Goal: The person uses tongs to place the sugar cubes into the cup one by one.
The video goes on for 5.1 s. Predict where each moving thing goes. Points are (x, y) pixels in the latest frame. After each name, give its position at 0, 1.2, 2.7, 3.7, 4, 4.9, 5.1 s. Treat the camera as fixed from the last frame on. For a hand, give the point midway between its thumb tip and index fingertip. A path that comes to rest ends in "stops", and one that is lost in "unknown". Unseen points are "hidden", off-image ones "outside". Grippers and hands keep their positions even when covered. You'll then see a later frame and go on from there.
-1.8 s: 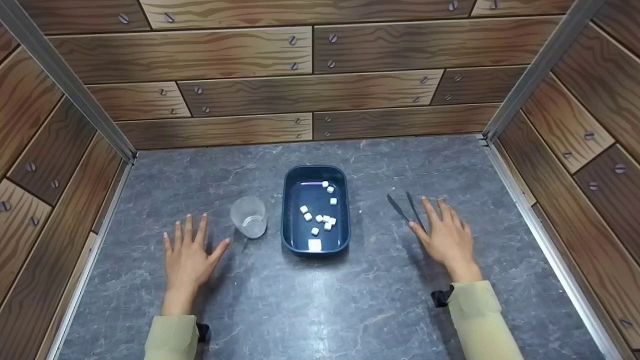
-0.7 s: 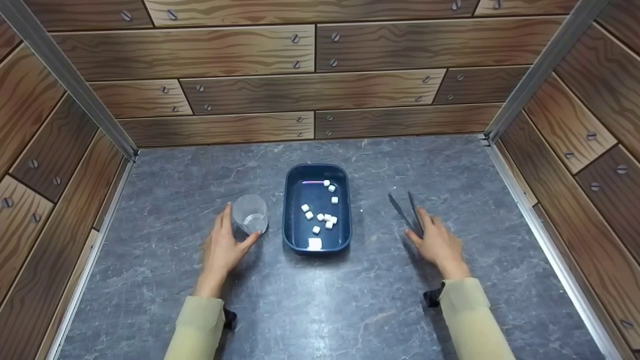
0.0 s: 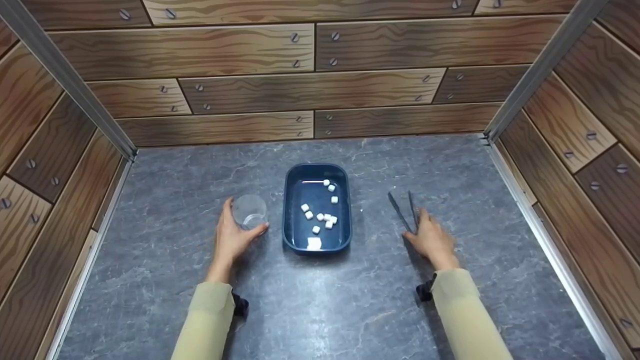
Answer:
black tongs: (408, 215) (408, 215) (401, 210) (358, 213) (342, 227) (336, 231) (335, 231)
left hand: (261, 214) (264, 214) (265, 217) (268, 222) stops
right hand: (419, 223) (418, 231) (415, 224) (376, 230) (364, 238) (360, 243) (360, 242)

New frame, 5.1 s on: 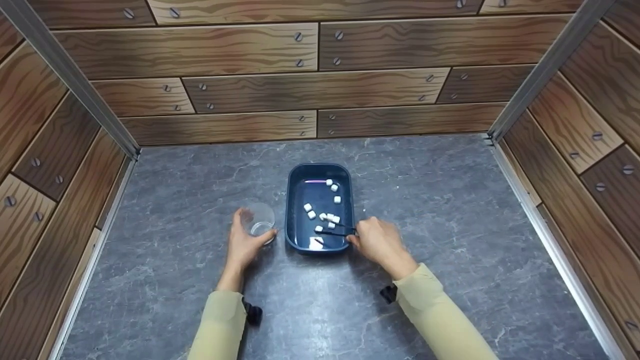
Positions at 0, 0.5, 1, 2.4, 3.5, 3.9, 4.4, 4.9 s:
black tongs: (338, 231) (336, 231) (334, 233) (330, 232) (304, 216) (289, 220) (303, 212) (323, 210)
white sugar cube: (318, 229) (318, 229) (318, 229) (314, 227) (283, 203) (268, 210) (255, 233) (254, 232)
right hand: (362, 242) (356, 238) (360, 241) (355, 243) (329, 233) (315, 236) (326, 224) (345, 220)

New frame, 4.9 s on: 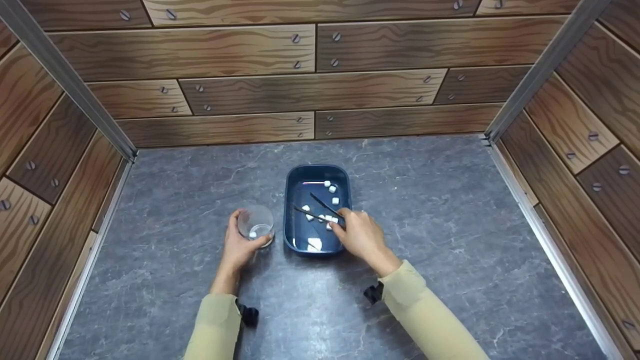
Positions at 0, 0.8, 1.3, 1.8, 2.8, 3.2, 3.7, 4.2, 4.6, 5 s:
black tongs: (321, 212) (322, 213) (320, 213) (320, 214) (317, 215) (316, 216) (315, 214) (314, 213) (313, 212) (296, 214)
white sugar cube: (306, 208) (306, 208) (306, 208) (306, 208) (305, 209) (303, 210) (303, 209) (301, 207) (299, 204) (280, 205)
right hand: (343, 221) (343, 225) (341, 225) (342, 224) (341, 225) (339, 225) (338, 224) (335, 226) (335, 225) (321, 226)

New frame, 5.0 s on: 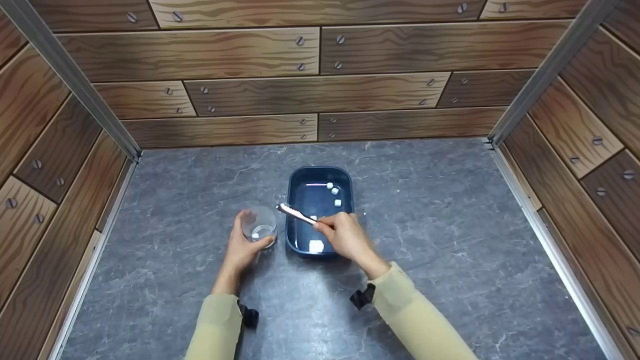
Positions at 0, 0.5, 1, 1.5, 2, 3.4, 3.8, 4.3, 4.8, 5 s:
black tongs: (299, 215) (286, 219) (310, 212) (325, 211) (327, 210) (324, 224) stops
white sugar cube: (283, 206) (259, 229) stops
right hand: (323, 228) (309, 231) (332, 223) (346, 219) (347, 224) (345, 236) stops

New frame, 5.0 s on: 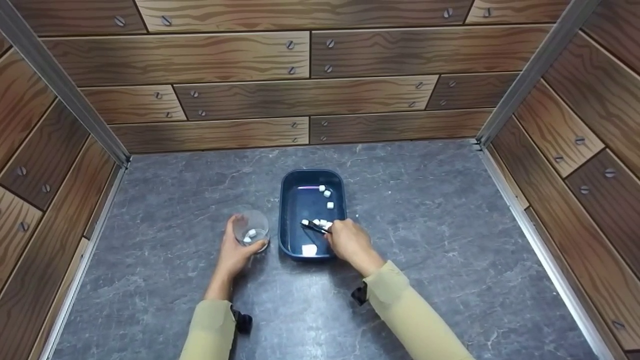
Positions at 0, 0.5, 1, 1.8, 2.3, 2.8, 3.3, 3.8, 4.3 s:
black tongs: (316, 227) (318, 224) (317, 216) (280, 218) (292, 214) (311, 213) (327, 222) (325, 227) (321, 228)
white sugar cube: (305, 222) (306, 217) (303, 206) (262, 208) (255, 239) stops
right hand: (339, 241) (338, 237) (338, 228) (303, 231) (312, 226) (330, 226) (345, 232) (344, 236) (341, 238)

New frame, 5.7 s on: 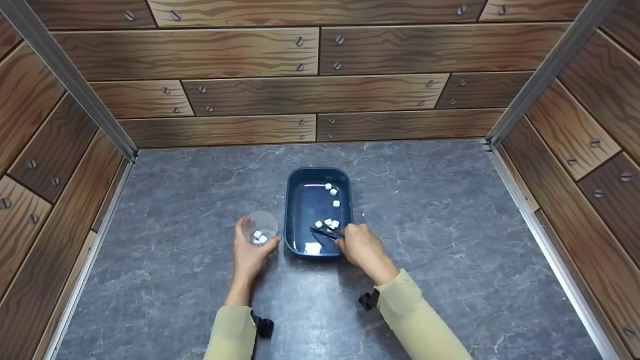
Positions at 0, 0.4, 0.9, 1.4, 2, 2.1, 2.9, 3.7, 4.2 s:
black tongs: (329, 232) (329, 233) (328, 233) (328, 230) (325, 224) (323, 222) (292, 225) (298, 221) (324, 216)
white sugar cube: (319, 224) (317, 226) (315, 226) (315, 223) (313, 215) (312, 213) (276, 214) (257, 234) (258, 235)
right hand: (348, 245) (348, 246) (347, 245) (349, 245) (345, 238) (344, 237) (314, 239) (318, 235) (343, 230)

